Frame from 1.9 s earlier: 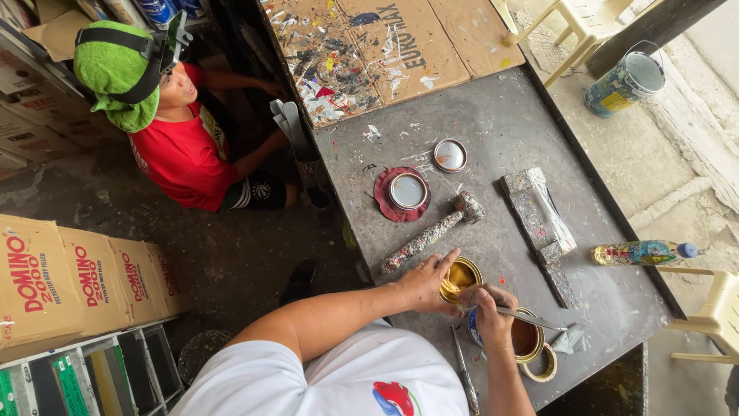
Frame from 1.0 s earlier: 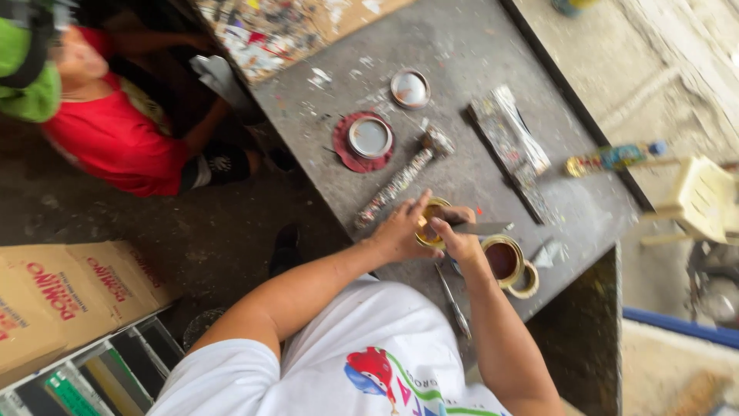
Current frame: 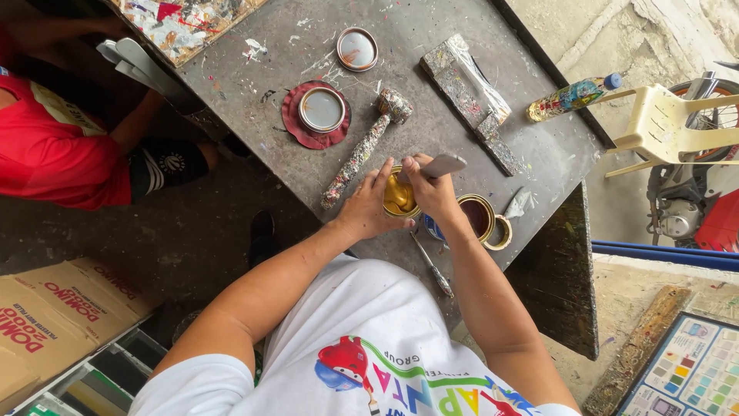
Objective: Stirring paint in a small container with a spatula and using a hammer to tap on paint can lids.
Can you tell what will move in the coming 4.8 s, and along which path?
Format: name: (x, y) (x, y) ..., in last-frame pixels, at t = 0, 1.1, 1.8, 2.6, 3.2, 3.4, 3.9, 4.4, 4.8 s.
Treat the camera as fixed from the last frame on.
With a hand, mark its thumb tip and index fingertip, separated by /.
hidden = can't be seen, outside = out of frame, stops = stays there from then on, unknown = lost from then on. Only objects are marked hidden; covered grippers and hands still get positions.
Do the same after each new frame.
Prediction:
metal spatula: (432, 170) (444, 186) (466, 198) (423, 178) (440, 181) (431, 185) (430, 177) (436, 181) (431, 171)
right hand: (404, 159)/(407, 182) (409, 170)/(405, 189) (465, 173)/(438, 186) (383, 169)/(384, 178) (422, 163)/(415, 182) (412, 167)/(406, 185) (408, 160)/(405, 182) (412, 167)/(413, 187) (405, 156)/(406, 180)

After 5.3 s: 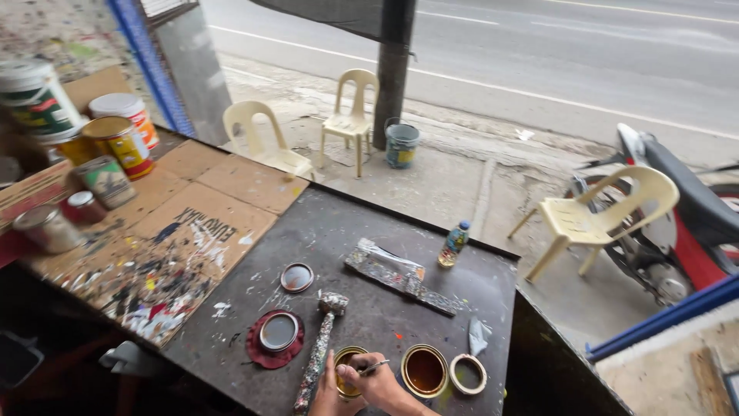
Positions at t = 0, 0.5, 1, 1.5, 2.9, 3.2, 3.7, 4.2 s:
metal spatula: (369, 367) (359, 356) (378, 366) (359, 346) (347, 361) (360, 367) (361, 350) (370, 356)
left hand: (369, 398)/(328, 349) (369, 401)/(325, 353) (372, 393)/(329, 349) (372, 397)/(327, 351) (371, 396)/(342, 361) (366, 399)/(325, 350) stops
right hand: (337, 368)/(359, 381) (332, 357)/(349, 371) (348, 367)/(355, 383) (331, 347)/(344, 362) (320, 376)/(339, 376) (333, 382)/(352, 383) (337, 353)/(340, 365) (334, 365)/(345, 378)

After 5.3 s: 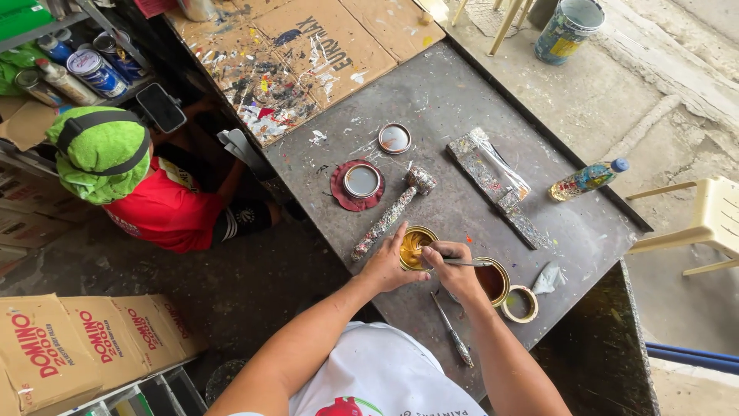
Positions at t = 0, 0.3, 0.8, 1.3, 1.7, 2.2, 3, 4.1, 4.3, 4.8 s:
metal spatula: (453, 261) (436, 243) (456, 255) (433, 240) (448, 253) (422, 235) (425, 243) (440, 229) (442, 237) (444, 239)
right hand: (418, 245)/(431, 271) (407, 232)/(419, 251) (432, 240)/(435, 263) (410, 230)/(420, 250) (419, 235)/(426, 261) (407, 236)/(410, 242) (400, 234)/(411, 247) (414, 219)/(421, 239) (410, 234)/(421, 251) (407, 236)/(417, 247)

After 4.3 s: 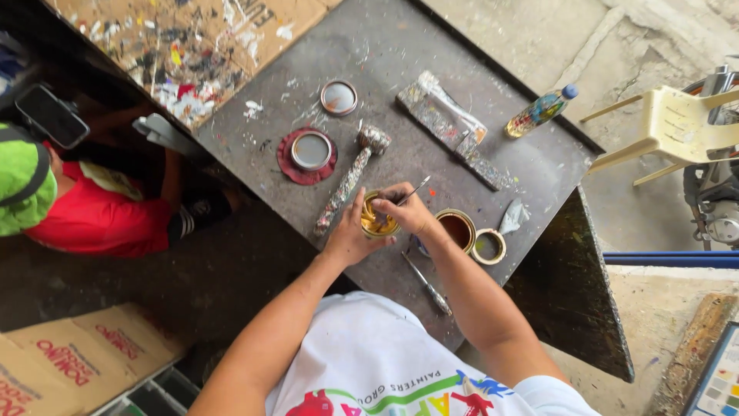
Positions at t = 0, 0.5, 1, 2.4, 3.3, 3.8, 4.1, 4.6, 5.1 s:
metal spatula: (403, 200) (405, 202) (405, 188) (409, 182) (405, 195) (419, 194) (438, 211) (392, 194) (441, 200)
right hand: (369, 203)/(383, 218) (366, 206)/(379, 214) (378, 187)/(388, 207) (392, 171)/(388, 199) (370, 192)/(386, 213) (391, 185)/(403, 198) (404, 192)/(404, 209) (366, 194)/(372, 204) (429, 182)/(423, 194)

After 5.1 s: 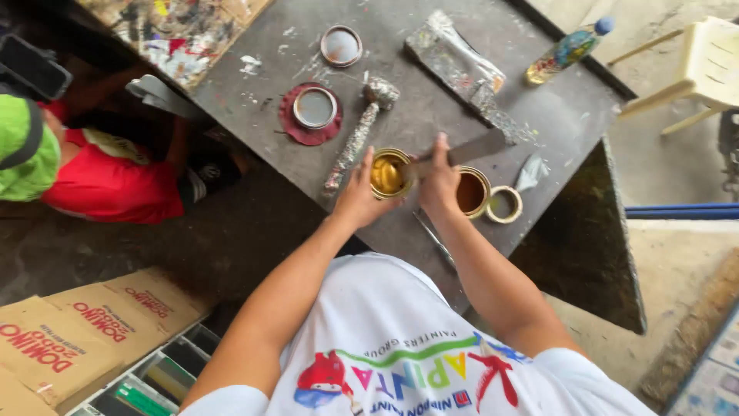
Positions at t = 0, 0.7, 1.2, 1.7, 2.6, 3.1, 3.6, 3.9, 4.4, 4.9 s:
metal spatula: (454, 156) (418, 132) (444, 147) (401, 144) (417, 150) (396, 133) (440, 137) (430, 152) (390, 129) (434, 130)
right hand: (441, 137)/(434, 150) (391, 128)/(397, 153) (434, 124)/(426, 148) (374, 136)/(395, 157) (389, 140)/(395, 162) (381, 122)/(396, 148) (430, 121)/(421, 142) (415, 132)/(406, 155) (371, 123)/(387, 148) (417, 118)/(410, 141)

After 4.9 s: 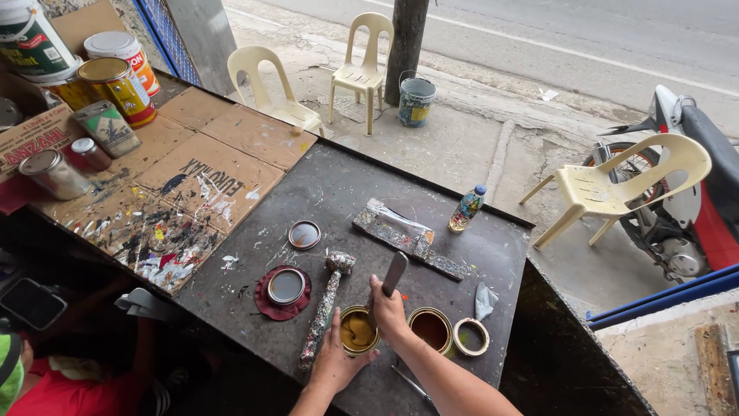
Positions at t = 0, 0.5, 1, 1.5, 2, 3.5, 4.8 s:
metal spatula: (389, 283) (389, 311) (365, 289) (413, 305) (366, 308) (381, 314) (375, 294)
right hand: (373, 276)/(373, 297) (375, 291)/(378, 312) (346, 293)/(357, 314) (403, 286)/(394, 308) (340, 311)/(353, 328) (351, 313)/(358, 317) (350, 297)/(349, 306)

